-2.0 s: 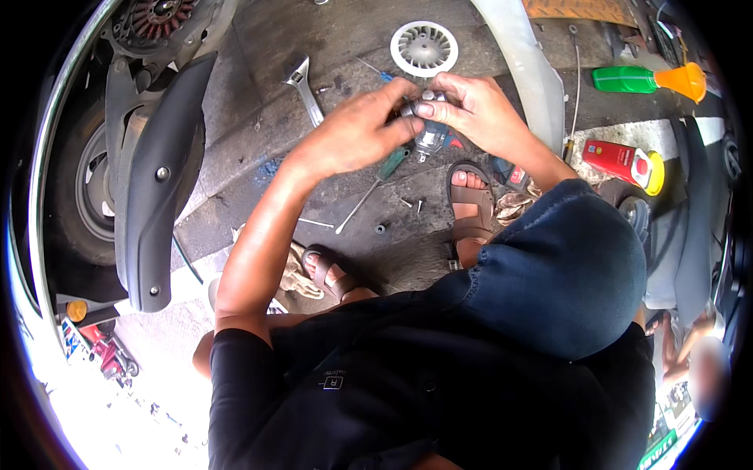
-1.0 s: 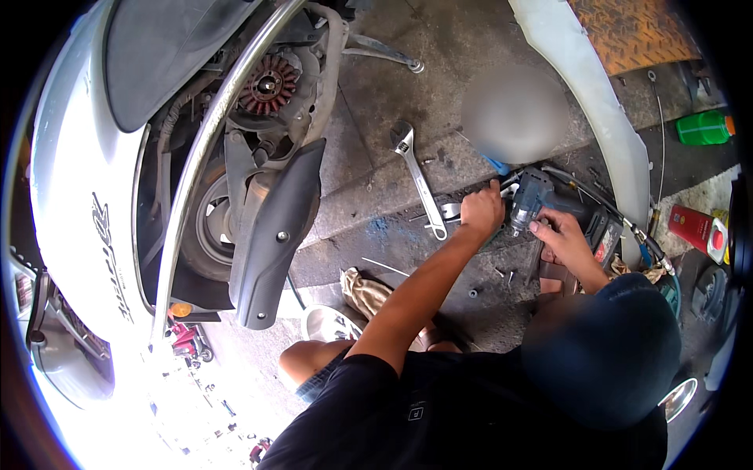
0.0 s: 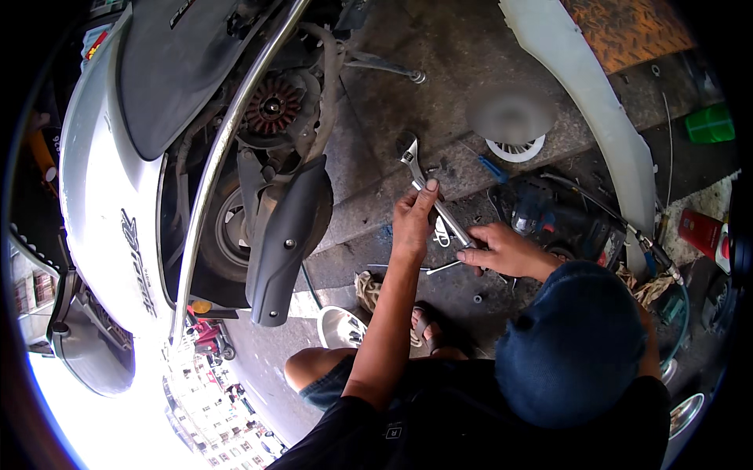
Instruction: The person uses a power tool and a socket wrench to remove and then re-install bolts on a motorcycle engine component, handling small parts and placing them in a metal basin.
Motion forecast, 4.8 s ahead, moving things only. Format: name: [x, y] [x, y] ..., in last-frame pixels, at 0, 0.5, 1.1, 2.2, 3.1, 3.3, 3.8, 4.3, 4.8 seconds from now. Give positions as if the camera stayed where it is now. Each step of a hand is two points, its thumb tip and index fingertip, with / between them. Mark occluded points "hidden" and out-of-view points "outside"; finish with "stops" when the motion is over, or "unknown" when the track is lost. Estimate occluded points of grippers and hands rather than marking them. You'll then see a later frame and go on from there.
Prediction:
sliding T-bar wrench handle: [480, 261] [478, 251] [485, 278] [478, 244] [461, 208] [457, 208] [448, 208] [439, 208] [413, 182]
chrome socket extension bar: [449, 220] [452, 201] [419, 284] [415, 274] [404, 246] [421, 264] [416, 250] [392, 229] [351, 113]
long bolt with dark socket head: [419, 186] [432, 175] hidden hidden hidden hidden hidden hidden [323, 101]
left hand: [436, 182]/[440, 198] [422, 159]/[427, 170] [413, 301]/[408, 289] [429, 296]/[424, 273] [422, 257]/[404, 253] [447, 269]/[432, 258] [433, 253]/[415, 246] [411, 237]/[391, 219] [373, 180]/[362, 164]
right hand: [462, 254]/[473, 255] [465, 225]/[470, 236] [445, 258]/[465, 280] [438, 262]/[457, 261] [429, 151]/[447, 181] [412, 197]/[430, 199] [405, 202]/[424, 191] [400, 219]/[414, 200] [378, 137]/[373, 134]

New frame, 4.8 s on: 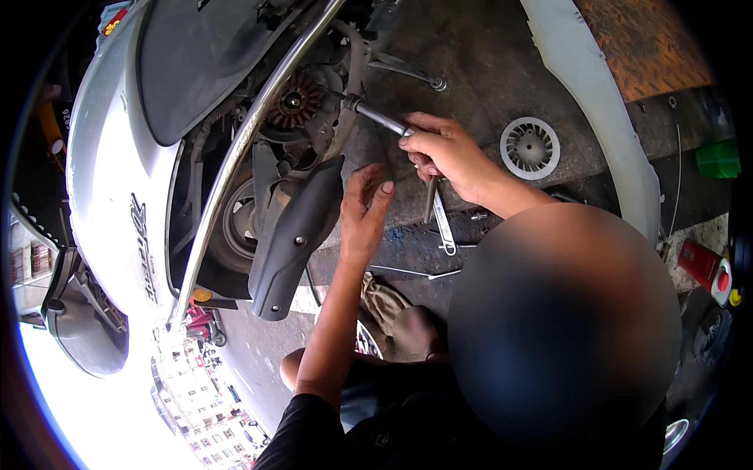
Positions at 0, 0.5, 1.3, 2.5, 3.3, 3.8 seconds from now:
sliding T-bar wrench handle: [431, 192] [397, 176] [376, 176] [394, 161] stops
chrome socket extension bar: [380, 119] [358, 106] [355, 103] [348, 101] [355, 99] [360, 104]
large adjustable wrench: [441, 217] [441, 217] [441, 217] [441, 217] [441, 217] [438, 196]
long bolt with dark socket head: [349, 102] [336, 95] stops
left hand: [390, 185]/[380, 167] [402, 213]/[404, 209] [370, 221]/[372, 215] [401, 188]/[417, 188] [368, 102]/[397, 109] [365, 108]/[391, 115]
right hand: [401, 144]/[396, 140] [369, 120]/[376, 124] [363, 111]/[365, 118] [352, 107]/[355, 117] [499, 218]/[501, 207] [429, 222]/[436, 227]

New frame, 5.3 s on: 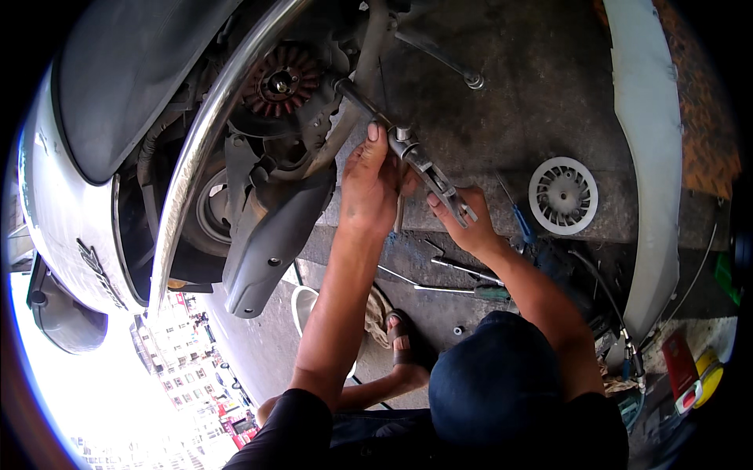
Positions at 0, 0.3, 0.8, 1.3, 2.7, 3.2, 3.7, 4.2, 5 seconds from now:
sliding T-bar wrench handle: [400, 182] [400, 181] [398, 182] [395, 185] [396, 182] [398, 190] [384, 182] [412, 183] [496, 99]
chrome socket extension bar: [367, 108] [367, 107] [363, 107] [363, 111] [364, 106] [364, 105] [360, 89] [354, 103] [364, 88]
large adjustable wrench: [435, 180] [435, 185] [429, 180] [420, 189] [441, 173] [503, 175] [486, 198] stops
left hand: [371, 121]/[406, 134] [368, 123]/[401, 130] [362, 125]/[396, 130] [356, 128]/[392, 133] [359, 123]/[397, 131] [373, 121]/[402, 129] [396, 151]/[407, 143] [448, 177]/[451, 193] [472, 129]/[492, 116]
right hand: [431, 204]/[437, 208] [430, 203]/[438, 210] [428, 205]/[437, 214] [422, 211]/[427, 216] [430, 198]/[438, 209] [449, 150]/[474, 115] [373, 97]/[382, 111] [364, 120]/[374, 128] [394, 127]/[398, 97]

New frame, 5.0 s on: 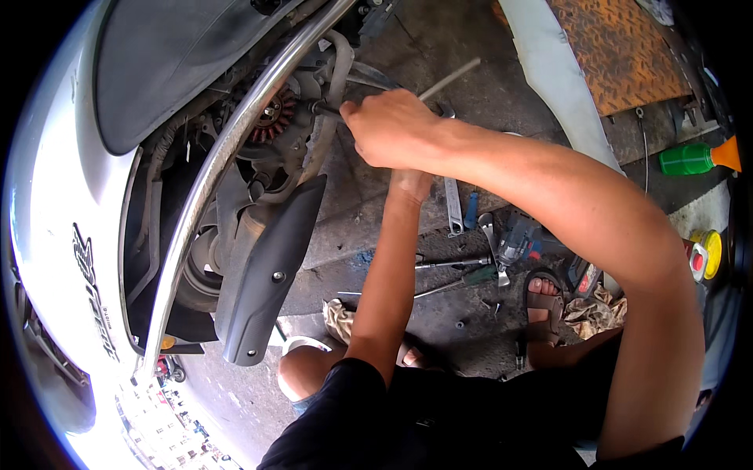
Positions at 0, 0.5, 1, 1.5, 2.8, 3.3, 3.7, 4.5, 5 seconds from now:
sliding T-bar wrench handle: [441, 85] [408, 110] [467, 260] hidden [447, 312] stops
chrome socket extension bar: [332, 112] [345, 101] [367, 91] [365, 91] hidden [383, 71] [378, 84] [363, 98] [358, 100]
long bolt with dark socket head: [314, 107] [324, 98] [332, 89] [323, 90] hidden [338, 74] [335, 81] [324, 95] [324, 98]
left hand: [422, 130]/[434, 118] [359, 98]/[370, 93] [365, 97]/[374, 91] [357, 86]/[377, 76] [346, 74]/[369, 62] [361, 67]/[374, 62] [358, 73]/[381, 61] [335, 96]/[355, 80] [339, 95]/[364, 82]
right hand: [365, 133]/[362, 112] [398, 121]/[364, 90] [423, 225]/[434, 213] [383, 101]/[391, 105] [363, 83]/[367, 89] [402, 62]/[400, 78] [397, 75]/[387, 93] [375, 92]/[376, 105] [376, 104]/[375, 102]

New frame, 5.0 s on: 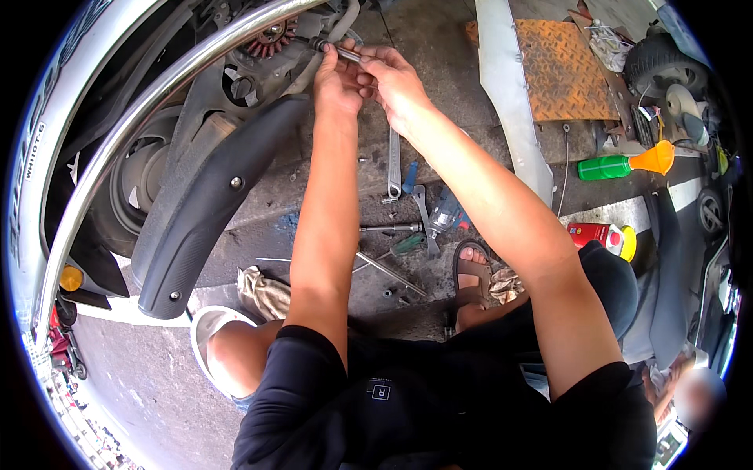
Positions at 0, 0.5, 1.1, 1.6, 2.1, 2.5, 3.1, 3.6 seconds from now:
chrome socket extension bar: [346, 53] [348, 56] [350, 69] [419, 128] [483, 218] hidden hidden hidden
long bolt with dark socket head: [315, 43] [310, 44] [313, 45] [421, 70] [501, 197] [557, 257] [597, 312] [594, 307]
left hand: [326, 47]/[352, 43] [318, 49]/[347, 41] [324, 58]/[345, 51] [421, 113]/[429, 112] [482, 221]/[482, 217] [476, 239]/[482, 227] [430, 217]/[429, 209] [419, 199]/[416, 192]
right hand: [368, 55]/[364, 56] [364, 58]/[356, 63] [362, 51]/[364, 52] [421, 87]/[433, 85] [494, 219]/[487, 214] [555, 257]/[553, 257] [587, 316]/[591, 321] [585, 309]/[598, 309]

